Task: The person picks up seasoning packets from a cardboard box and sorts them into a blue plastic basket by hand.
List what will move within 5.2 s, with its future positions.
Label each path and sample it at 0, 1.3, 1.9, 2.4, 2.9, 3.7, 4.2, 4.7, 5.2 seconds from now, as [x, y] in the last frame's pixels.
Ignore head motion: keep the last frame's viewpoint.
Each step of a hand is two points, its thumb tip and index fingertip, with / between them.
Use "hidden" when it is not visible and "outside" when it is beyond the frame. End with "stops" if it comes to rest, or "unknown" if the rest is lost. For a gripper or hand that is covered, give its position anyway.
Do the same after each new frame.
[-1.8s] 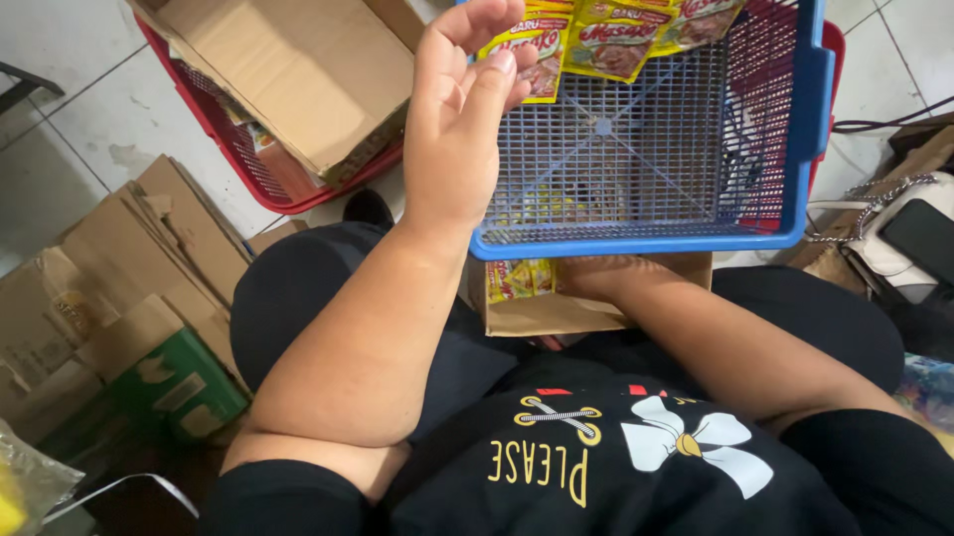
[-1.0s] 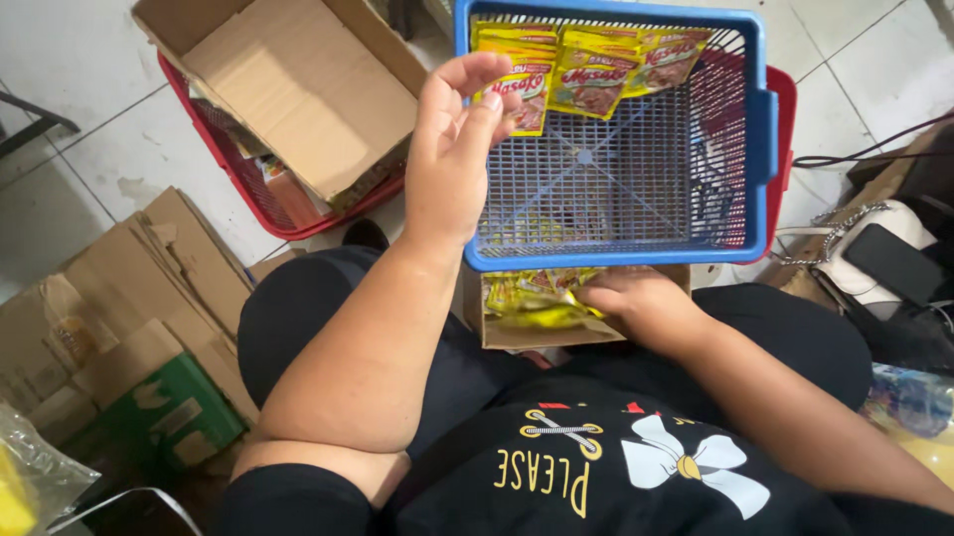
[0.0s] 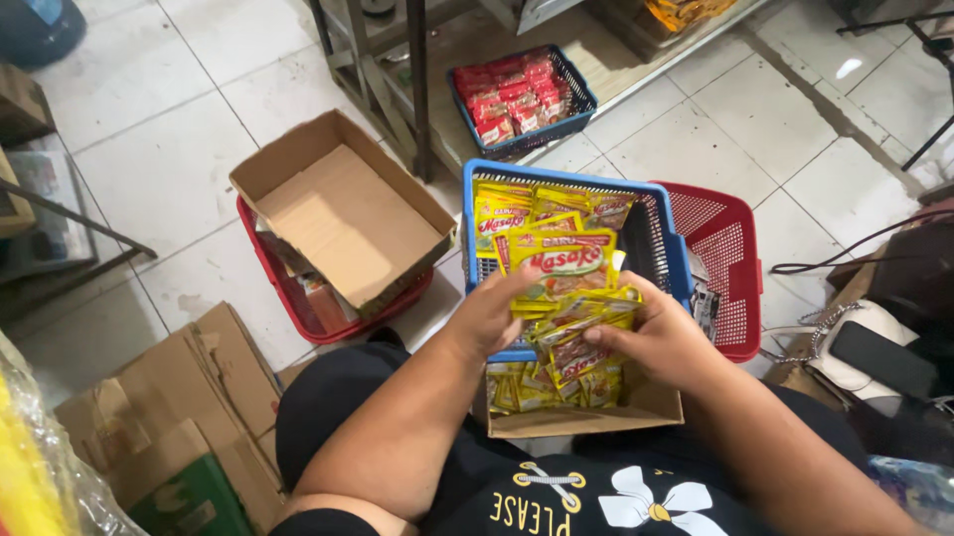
bunch of yellow seasoning packets: [566, 290] [561, 257] [512, 243] [526, 252] [527, 244] [455, 189] [421, 187] [421, 191] [433, 205]
yellow Masako packet: hidden [579, 296] [579, 261] [598, 246] [582, 243] [594, 203] [618, 219] stops
left hand: [528, 275]/[568, 247] [542, 258]/[561, 251] [504, 244]/[523, 233] [524, 253]/[541, 244] [542, 254]/[549, 230] [446, 205]/[449, 185] [416, 200]/[414, 185] [411, 200]/[408, 183] [429, 211]/[425, 195]
right hand: [592, 331]/[589, 293] [591, 273]/[636, 218] [621, 265]/[625, 247] [635, 252]/[650, 227] [603, 261]/[622, 230] [611, 210]/[613, 201] [660, 251]/[696, 233] [684, 260]/[701, 250] [689, 269]/[716, 255]

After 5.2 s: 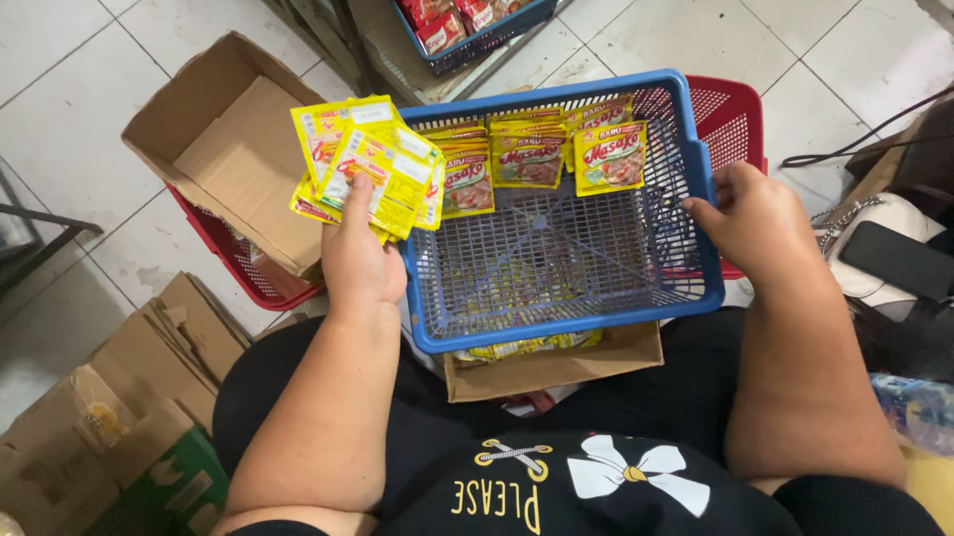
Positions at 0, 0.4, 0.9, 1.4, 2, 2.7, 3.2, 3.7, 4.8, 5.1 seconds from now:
bunch of yellow seasoning packets: [367, 168] [361, 166] [366, 165] [359, 160] [322, 145] [323, 149] [395, 151] [466, 178] [467, 190] [451, 187]
large blue plastic basket: [552, 213] [550, 214] [551, 215] [550, 223] [554, 237] stops
yellow Masako packet: [610, 158] [610, 158] [610, 158] [610, 158] [600, 173] [594, 154] [597, 153] hidden hidden [571, 176]
yellow Masako packet: hidden hidden hidden hidden hidden hidden hidden [481, 195] [563, 185] [507, 199]
left hand: [360, 179]/[356, 155] [355, 180]/[346, 150] [362, 181]/[354, 153] [354, 174]/[345, 145] [326, 169]/[311, 133] [326, 176]/[314, 137] [380, 176]/[376, 139] [477, 198]/[472, 157] [452, 184]/[475, 162] [459, 187]/[485, 164]
right hand: [688, 208]/[722, 187] [690, 207]/[721, 190] [691, 207]/[721, 189] [681, 210]/[716, 183] [613, 197]/[623, 140] [607, 163]/[627, 119] [603, 164]/[629, 123] [533, 222]/[552, 174] [608, 175]/[604, 140] [511, 251]/[494, 225]

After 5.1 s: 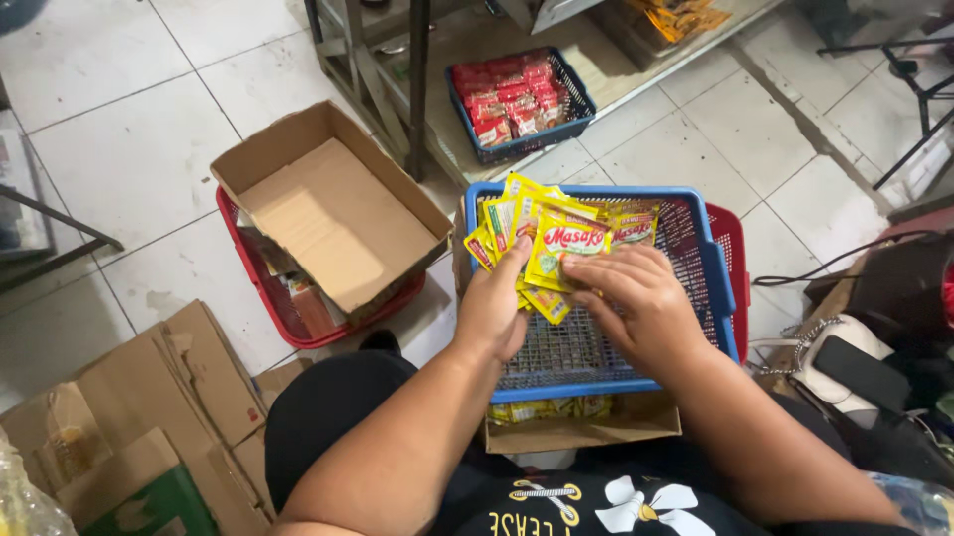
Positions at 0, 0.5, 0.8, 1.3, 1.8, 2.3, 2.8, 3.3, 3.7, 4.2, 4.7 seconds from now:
bunch of yellow seasoning packets: [514, 238] [499, 227] [500, 225] [506, 230] [508, 231] [521, 236] [521, 235] [499, 228] [506, 231] [520, 235] [523, 248]
yellow Masako packet: [568, 250] [649, 216] [625, 236] [625, 228] [625, 225] hidden hidden hidden hidden hidden hidden
yellow Masako packet: hidden hidden hidden hidden hidden [601, 212] [588, 251] [639, 235] [629, 227] [620, 226] [620, 226]
left hand: [523, 238]/[543, 224] [483, 228]/[494, 211] [483, 225]/[489, 205] [490, 229]/[494, 206] [493, 231]/[500, 212] [504, 230]/[523, 219] [514, 234]/[528, 220] [479, 225]/[492, 211] [485, 228]/[498, 213] [512, 234]/[521, 219] [525, 239]/[534, 219]
right hand: [575, 289]/[567, 264] [676, 222]/[682, 206] [632, 247]/[647, 221] [623, 241]/[645, 202] [626, 232]/[651, 206] [630, 221]/[641, 208] [594, 273]/[613, 210] [662, 231]/[667, 218] [627, 242]/[666, 210] [614, 232]/[637, 213] [608, 247]/[614, 230]

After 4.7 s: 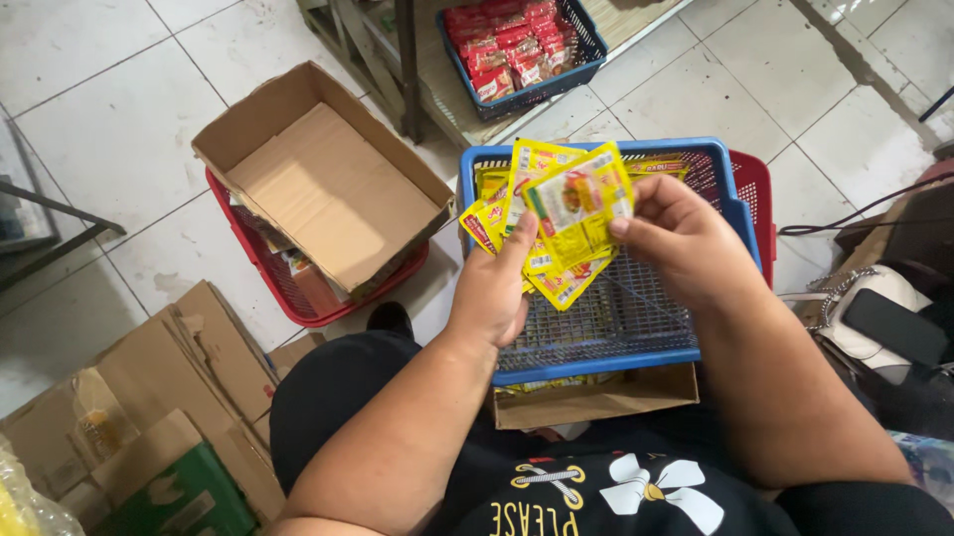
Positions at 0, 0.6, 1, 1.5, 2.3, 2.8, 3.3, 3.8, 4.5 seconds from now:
bunch of yellow seasoning packets: [525, 226] [419, 172] [422, 169] [428, 175] [460, 185] [533, 237] [546, 234] [504, 216] [508, 215]
yellow Masako packet: [580, 203] [558, 206] [514, 232] [515, 237] hidden hidden hidden hidden hidden
yellow Masako packet: hidden hidden hidden hidden hidden [559, 199] [617, 130] [567, 190] [581, 195]
left hand: [526, 217]/[536, 193] [391, 189]/[402, 163] [394, 189]/[409, 160] [401, 191]/[412, 162] [439, 190]/[455, 173] [552, 248]/[559, 211] [554, 249]/[563, 209] [531, 228]/[522, 176] [540, 237]/[534, 192]
right hand: [620, 223]/[627, 203] [607, 225]/[599, 210] [529, 265]/[521, 256] [544, 272]/[538, 244] [548, 247]/[551, 225] [620, 176]/[619, 166] [668, 178]/[675, 167] [622, 223]/[641, 180] [612, 216]/[615, 198]

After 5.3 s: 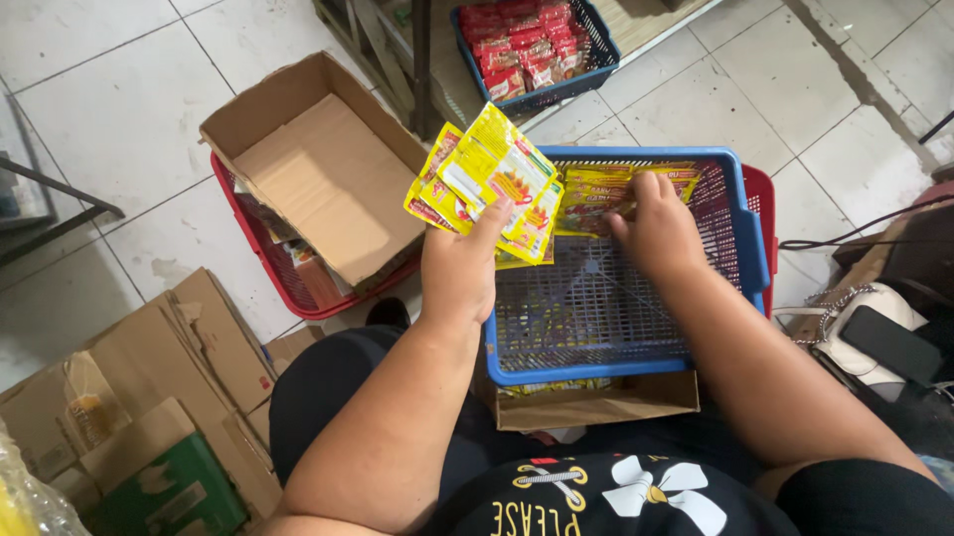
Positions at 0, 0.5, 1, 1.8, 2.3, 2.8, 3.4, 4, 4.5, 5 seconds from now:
bunch of yellow seasoning packets: [486, 186] [542, 229] [517, 205] [498, 197] [505, 198] [524, 212] [508, 198] [521, 205] [482, 195] [486, 195]
yellow Masako packet: hidden [578, 210] [595, 234] [672, 199] [649, 204] [659, 193] stops
yellow Masako packet: hidden hidden hidden hidden hidden hidden [560, 244] [592, 226] [637, 198] [577, 213]
left hand: [501, 204]/[488, 170] [564, 241]/[562, 200] [542, 216]/[538, 180] [508, 205]/[496, 174] [515, 209]/[505, 177] [536, 220]/[524, 181] [510, 202]/[523, 179] [554, 221]/[546, 181] [475, 194]/[479, 173] [476, 194]/[480, 174]
right hand: [611, 219]/[634, 194] [619, 221]/[625, 198] [617, 273]/[593, 261] [706, 200]/[711, 185] [643, 219]/[668, 188] [612, 234]/[633, 193] [600, 252]/[606, 234] [624, 255]/[643, 217] [665, 190]/[660, 181] [576, 221]/[585, 211]

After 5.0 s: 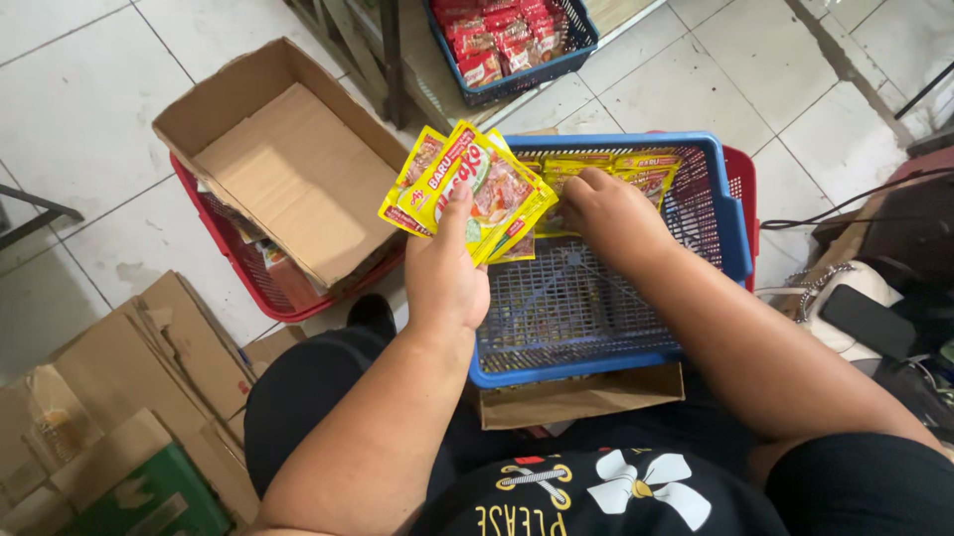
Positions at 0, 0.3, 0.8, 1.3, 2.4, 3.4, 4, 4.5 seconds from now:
bunch of yellow seasoning packets: [467, 191] [468, 189] [475, 195] [475, 194] [504, 206] [447, 187] [435, 182] [424, 184]
yellow Masako packet: hidden hidden hidden hidden [559, 232] [486, 253] [486, 253] hidden
yellow Masako packet: hidden hidden hidden hidden hidden hidden [530, 222] [508, 247]
left hand: [456, 191]/[460, 168] [458, 190]/[460, 167] [464, 193]/[466, 166] [464, 192]/[467, 165] [491, 198]/[512, 183] [404, 179]/[437, 161] [414, 176]/[431, 155] [390, 180]/[410, 158]
right hand: [563, 213]/[572, 201] [572, 225]/[571, 208] [631, 259]/[619, 197] [644, 254]/[613, 204] [588, 227]/[594, 214] [530, 220]/[554, 211] [553, 206]/[561, 208] [527, 245]/[543, 240]

